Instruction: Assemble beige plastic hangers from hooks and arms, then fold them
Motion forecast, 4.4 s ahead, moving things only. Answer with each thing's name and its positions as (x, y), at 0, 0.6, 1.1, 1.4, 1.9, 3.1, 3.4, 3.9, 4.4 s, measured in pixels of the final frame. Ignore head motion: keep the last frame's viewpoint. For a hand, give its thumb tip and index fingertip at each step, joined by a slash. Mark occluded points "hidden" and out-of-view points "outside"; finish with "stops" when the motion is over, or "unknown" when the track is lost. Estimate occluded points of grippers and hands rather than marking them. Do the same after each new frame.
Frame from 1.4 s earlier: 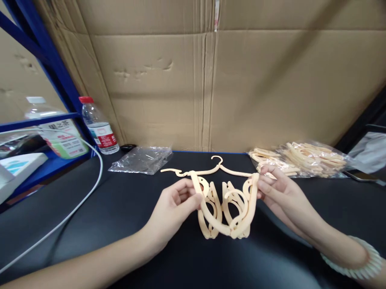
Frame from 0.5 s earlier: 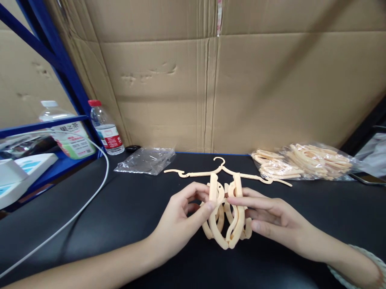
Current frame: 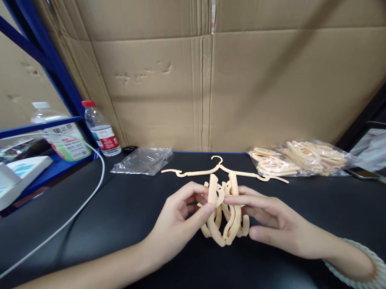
beige folding hanger: (224, 212) (221, 209) (221, 214) (235, 200) (249, 200) (242, 197) stops
beige folding hanger: (244, 222) (244, 222) (244, 222) (238, 214) (231, 205) (220, 192) (218, 195) stops
beige folding hanger: (206, 225) (206, 225) (206, 225) (206, 225) (208, 197) (199, 185) (195, 194) stops
left hand: (215, 204)/(214, 200) (214, 201)/(212, 201) (216, 206)/(212, 207) (216, 216)/(221, 214) (221, 269)/(240, 225) (206, 236)/(224, 211) (206, 235)/(222, 210) (198, 205)/(209, 192) (191, 189)/(194, 190)
right hand: (249, 233)/(225, 200) (250, 239)/(228, 214) (254, 247)/(227, 212) (255, 208)/(236, 189) (248, 189)/(241, 188) (256, 220)/(240, 180) (249, 219)/(234, 191) (262, 176)/(256, 169) (256, 178)/(252, 176)

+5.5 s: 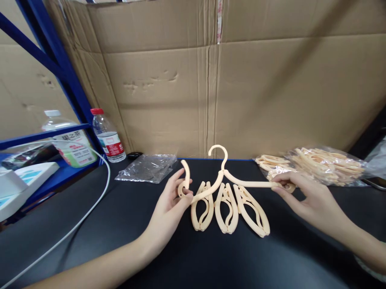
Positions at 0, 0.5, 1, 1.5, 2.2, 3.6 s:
beige folding hanger: (222, 173) (219, 172) (221, 173) (224, 174) (236, 229) (235, 226)
left hand: (193, 191)/(187, 172) (198, 191)/(196, 183) (198, 192)/(196, 185) (200, 195)/(199, 186) (211, 202)/(203, 189) (226, 215)/(219, 206)
right hand: (275, 186)/(273, 184) (270, 189)/(261, 184) (283, 190)/(262, 181) (270, 189)/(262, 177) (268, 196)/(270, 189) (263, 258)/(237, 227)

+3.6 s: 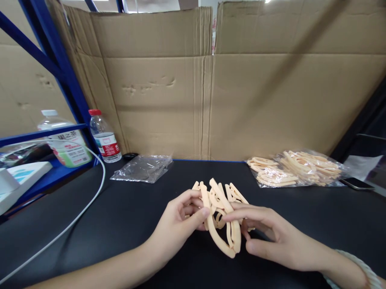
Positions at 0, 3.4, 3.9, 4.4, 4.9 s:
beige folding hanger: (223, 219) (237, 167) stops
clear plastic bag: (143, 169) (143, 169) (138, 167) (168, 155) (235, 236)
left hand: (214, 209)/(209, 202) (163, 175)/(159, 157) (153, 174)/(161, 161) (166, 177)/(177, 165) (206, 247)/(229, 246)

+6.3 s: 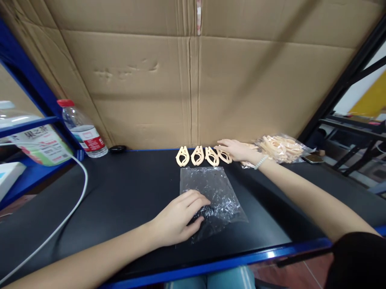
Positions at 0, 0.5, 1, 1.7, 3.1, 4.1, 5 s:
beige folding hanger: (224, 155) (227, 158) (229, 155) (233, 163) (251, 171) (240, 231) (227, 188)
left hand: (201, 217)/(213, 207) (201, 217)/(212, 209) (199, 209)/(203, 209) (195, 209)/(206, 210) (199, 213)/(211, 213) (198, 213)/(214, 206) (204, 217)/(211, 191)
right hand: (226, 154)/(215, 148) (232, 154)/(223, 154) (237, 151)/(236, 154) (241, 171)/(238, 166) (265, 172)/(263, 170) (279, 277)/(260, 266) (235, 208)/(233, 212)

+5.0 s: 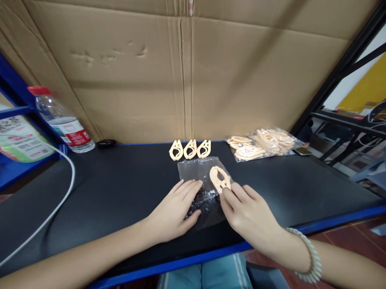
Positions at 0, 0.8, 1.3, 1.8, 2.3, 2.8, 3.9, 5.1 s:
beige folding hanger: (204, 149) (204, 149) (204, 149) (203, 150) (210, 150) (236, 167) (194, 177) (189, 174)
beige folding hanger: (221, 181) (213, 170) stops
left hand: (197, 210)/(205, 184) (197, 208)/(191, 169) (197, 207)/(193, 173) (192, 204)/(195, 195) (190, 202)/(195, 205) (194, 205)/(205, 202) (188, 199)/(202, 191) (188, 201)/(200, 197)
right hand: (228, 200)/(226, 204) (230, 180)/(225, 183) (225, 182)/(226, 182) (215, 147)/(201, 144) (220, 149)/(215, 149) (253, 165)/(250, 163) (205, 201)/(196, 192) (214, 144)/(205, 147)

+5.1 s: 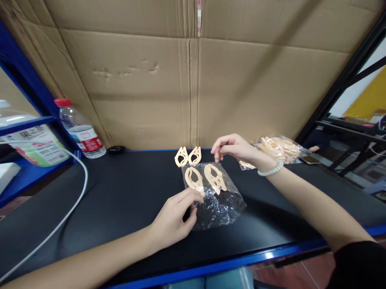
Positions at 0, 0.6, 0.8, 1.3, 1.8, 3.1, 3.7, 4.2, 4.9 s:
beige folding hanger: (195, 157) (197, 157) (200, 156) (229, 151) (240, 208) hidden (215, 176) stops
beige folding hanger: (181, 157) (181, 157) (181, 157) (181, 157) (181, 157) (181, 157) (182, 158) (221, 157) (204, 190)
clear plastic bag: (212, 197) (210, 196) (210, 196) (212, 193) (212, 192) (210, 197) (209, 194) (208, 195) (208, 188)
left hand: (194, 208)/(205, 204) (191, 203)/(200, 202) (191, 202)/(200, 202) (196, 208)/(207, 208) (196, 211)/(211, 200) (192, 212)/(209, 204) (189, 213)/(197, 207) (190, 205)/(198, 203) (192, 196)/(194, 196)
right hand: (219, 151)/(211, 154) (206, 157)/(194, 154) (208, 156)/(198, 154) (240, 149)/(236, 148) (268, 212)/(251, 206) (203, 172)/(201, 174) (188, 155)/(185, 155) (237, 153)/(233, 153) (210, 217)/(208, 213)

